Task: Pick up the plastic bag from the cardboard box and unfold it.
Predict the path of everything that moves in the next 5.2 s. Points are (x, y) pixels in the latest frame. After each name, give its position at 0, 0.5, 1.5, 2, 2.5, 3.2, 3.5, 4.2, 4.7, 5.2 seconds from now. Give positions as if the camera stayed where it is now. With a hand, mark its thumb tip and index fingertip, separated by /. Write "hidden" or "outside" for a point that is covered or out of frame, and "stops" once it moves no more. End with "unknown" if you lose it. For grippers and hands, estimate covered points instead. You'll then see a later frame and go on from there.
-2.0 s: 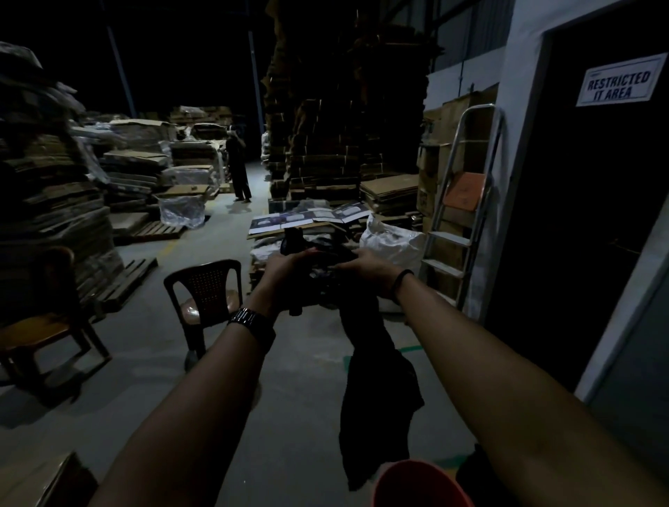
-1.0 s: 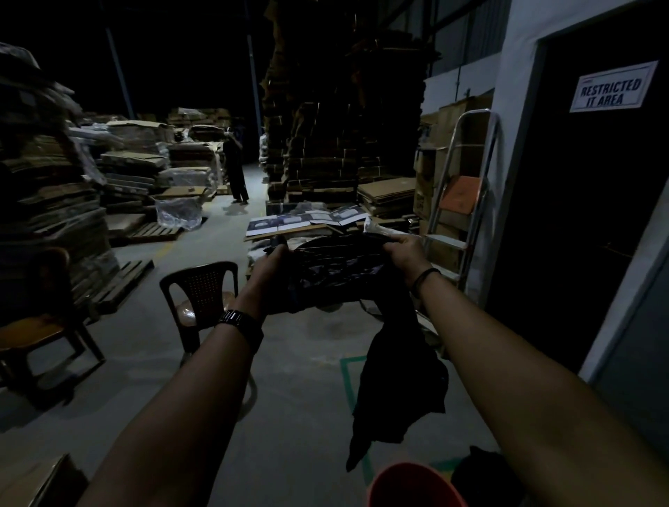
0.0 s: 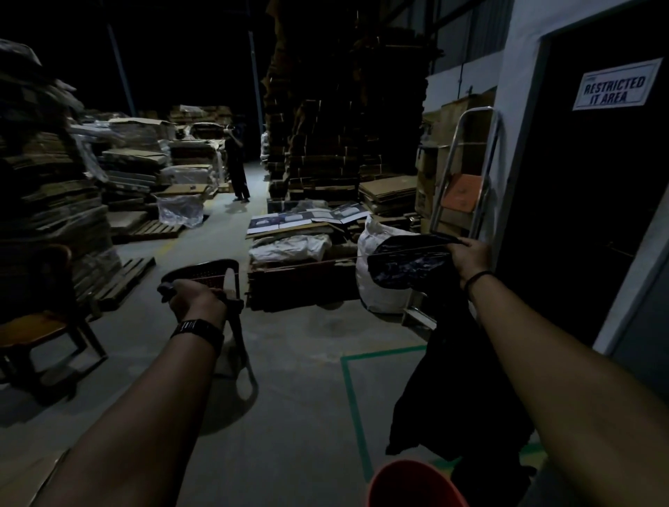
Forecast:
black plastic garbage bag: (455, 361) (468, 377) (396, 372) (258, 402) outside outside outside outside outside outside
roll of black garbage bags: (199, 297) (195, 300) (206, 288) (40, 362) outside outside outside outside outside outside
left hand: (172, 285)/(189, 289) (173, 288)/(186, 292) (203, 268)/(196, 275) (22, 334)/(16, 347) outside outside outside outside outside outside
right hand: (442, 247)/(444, 241) (463, 258)/(475, 261) (357, 251)/(361, 255) (172, 294)/(175, 300) outside outside outside outside outside (5, 453)/(5, 457)

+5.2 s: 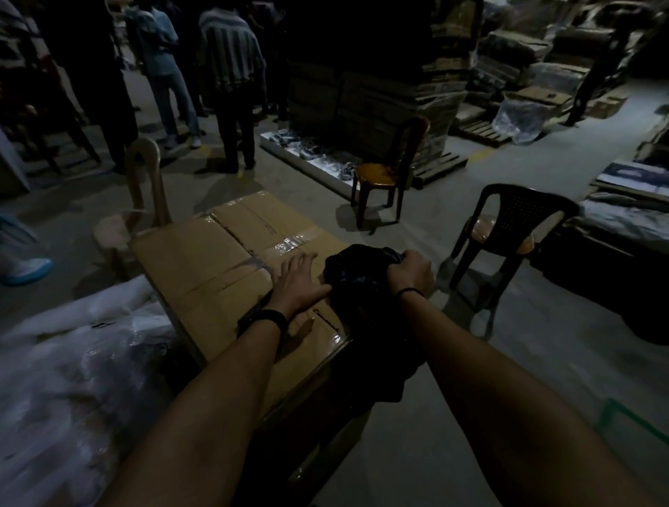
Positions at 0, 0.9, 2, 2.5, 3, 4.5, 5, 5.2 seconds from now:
black plastic garbage bag: (374, 319) (643, 393) outside outside outside outside outside outside
left hand: (332, 284)/(317, 255) outside/(649, 312) outside outside outside outside outside outside
right hand: (400, 268)/(398, 270) outside outside outside unknown

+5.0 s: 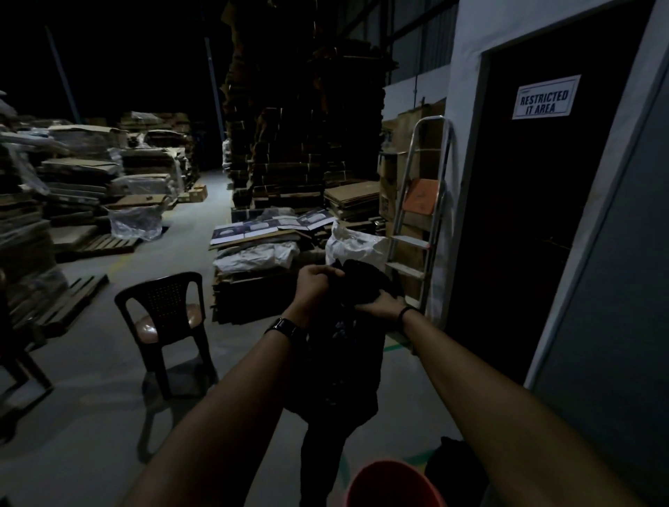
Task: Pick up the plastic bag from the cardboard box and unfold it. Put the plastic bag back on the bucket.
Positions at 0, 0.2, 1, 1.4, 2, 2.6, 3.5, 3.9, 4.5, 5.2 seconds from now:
black plastic garbage bag: (340, 361) (349, 340) (356, 368) (366, 372) (380, 383) (408, 442) (414, 465) (418, 490) outside outside
left hand: (325, 288)/(343, 282) (328, 278)/(337, 273) (342, 298)/(341, 292) (328, 301)/(318, 296) (333, 328)/(319, 309) (360, 370)/(347, 350) (358, 394)/(352, 377) (359, 418)/(355, 400) (360, 460)/(358, 438) (353, 475)/(350, 461)
right hand: (347, 305)/(360, 296) (381, 330)/(393, 319) (371, 330)/(372, 322) (381, 305)/(381, 307) (424, 322)/(419, 319) (438, 369)/(440, 368) (445, 395)/(448, 398) (452, 421)/(456, 419) (450, 464)/(453, 468) (438, 482)/(446, 471)

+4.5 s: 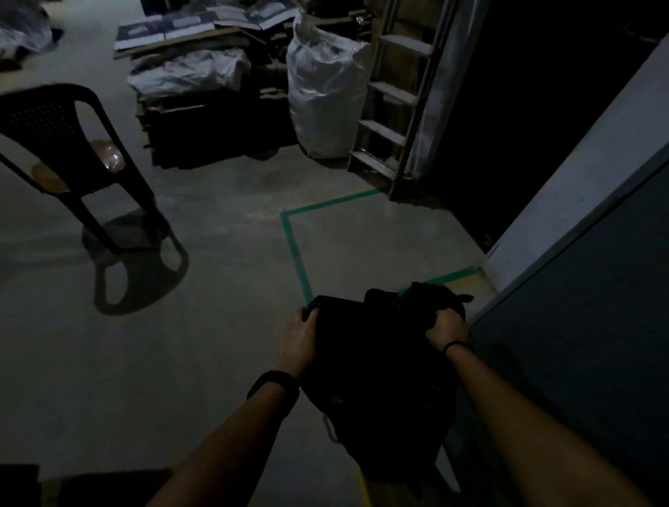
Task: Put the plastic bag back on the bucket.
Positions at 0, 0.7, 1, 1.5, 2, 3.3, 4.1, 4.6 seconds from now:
black plastic garbage bag: (378, 385) (367, 373) (357, 359) (355, 357) (356, 349) (356, 355) (359, 356) (360, 358)
left hand: (321, 333)/(319, 308) (317, 334)/(314, 320) (314, 340)/(310, 322) (317, 342)/(314, 330) (327, 329)/(324, 321) (311, 353)/(308, 339) (318, 369)/(312, 364) (337, 404)/(337, 400)
right hand: (431, 330)/(434, 334) (409, 335)/(419, 324) (401, 333)/(416, 322) (391, 323)/(401, 323) (393, 310)/(393, 308) (408, 344)/(407, 339) (417, 370)/(416, 364) (413, 382)/(415, 375)

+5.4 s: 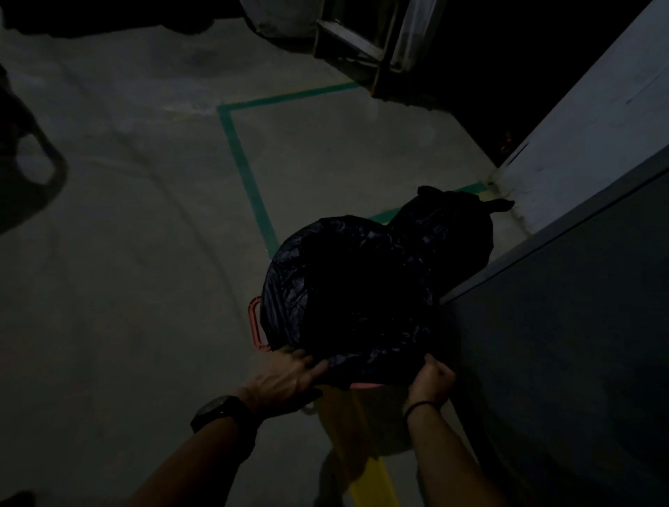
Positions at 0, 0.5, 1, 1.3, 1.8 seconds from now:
left hand: (319, 396)/(320, 370) (324, 396)/(325, 396) (277, 383)/(284, 378) (300, 325)/(295, 302) (284, 306)/(263, 278)

